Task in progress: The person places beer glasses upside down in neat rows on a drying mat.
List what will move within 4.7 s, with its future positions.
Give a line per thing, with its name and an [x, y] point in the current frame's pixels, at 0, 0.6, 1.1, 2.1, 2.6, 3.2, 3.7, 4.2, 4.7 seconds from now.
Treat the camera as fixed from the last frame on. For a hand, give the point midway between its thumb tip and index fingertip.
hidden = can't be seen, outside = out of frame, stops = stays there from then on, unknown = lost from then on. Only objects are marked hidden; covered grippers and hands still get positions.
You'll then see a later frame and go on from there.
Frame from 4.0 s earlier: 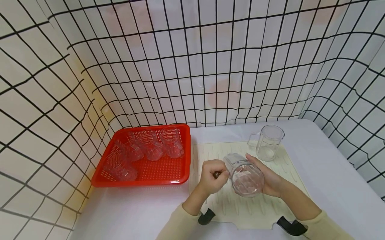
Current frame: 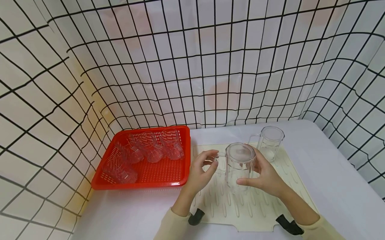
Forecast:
clear beer glass with handle: [239, 167] [241, 167] [242, 161] [239, 149] [237, 146] stops
left hand: [220, 157] [222, 157] [224, 151] [224, 141] [224, 137] [224, 137] [223, 137] [219, 134] [217, 137]
right hand: [243, 162] [245, 162] [246, 155] [243, 144] [242, 142] [242, 141] [243, 141] [245, 138] [249, 141]

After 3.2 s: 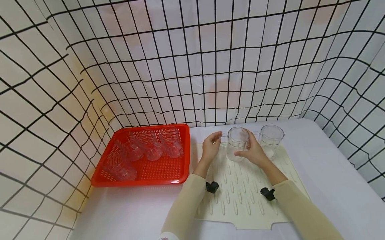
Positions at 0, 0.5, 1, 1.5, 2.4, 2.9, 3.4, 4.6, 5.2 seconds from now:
left hand: [223, 135] [223, 136] [219, 133] [217, 135] [205, 151] [181, 156] [147, 158] [130, 168] [128, 171]
right hand: [242, 140] [243, 140] [245, 136] [249, 140] [266, 155] [278, 162] [280, 169] [278, 175] [278, 175]

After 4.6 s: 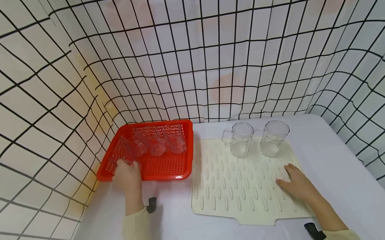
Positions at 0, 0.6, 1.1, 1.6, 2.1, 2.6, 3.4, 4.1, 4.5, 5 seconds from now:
clear beer glass with handle: [125, 159] [127, 160] [131, 160] [131, 159] [130, 157] [128, 155] [124, 151] [142, 145] [148, 144] [164, 143]
left hand: [134, 164] [132, 166] [131, 160] [128, 160] [124, 158] [122, 158] [119, 159] [134, 155] [139, 152] [153, 150]

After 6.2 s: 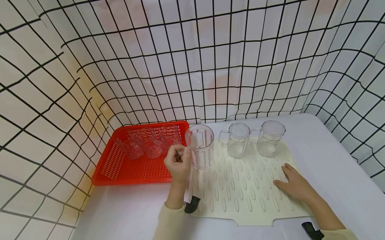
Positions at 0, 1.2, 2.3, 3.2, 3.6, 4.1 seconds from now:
clear beer glass with handle: [200, 147] [231, 154] [233, 155] [234, 157] [236, 159] [238, 161]
left hand: [189, 149] [217, 153] [219, 155] [220, 157] [221, 159] [221, 161]

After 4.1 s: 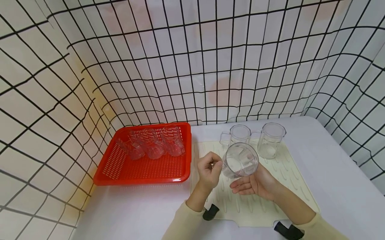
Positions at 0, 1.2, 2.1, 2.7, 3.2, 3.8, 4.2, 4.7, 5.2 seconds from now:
clear beer glass with handle: [240, 161] [246, 172] [248, 172] [245, 171] [243, 172] [243, 171] [240, 170] [234, 165] [226, 155]
left hand: [223, 162] [228, 174] [219, 150] [215, 154] [216, 157] [219, 159] [220, 159] [215, 153] [212, 142]
right hand: [242, 164] [243, 155] [246, 154] [246, 152] [245, 159] [247, 163] [244, 163] [237, 157] [229, 149]

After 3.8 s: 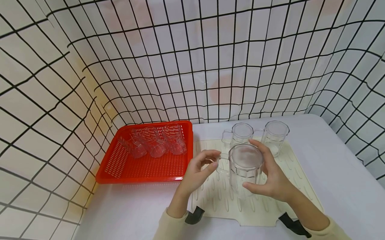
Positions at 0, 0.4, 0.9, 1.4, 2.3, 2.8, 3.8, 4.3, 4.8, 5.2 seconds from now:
clear beer glass with handle: [245, 171] [242, 170] [236, 164] [228, 154] [216, 145] stops
left hand: [221, 158] [222, 158] [217, 152] [213, 141] [205, 130] [204, 131] [205, 134] [202, 131] [195, 134] [189, 138]
right hand: [250, 162] [246, 162] [239, 156] [231, 148] [219, 139] [217, 139] [218, 140] [219, 137] [224, 138] [234, 146]

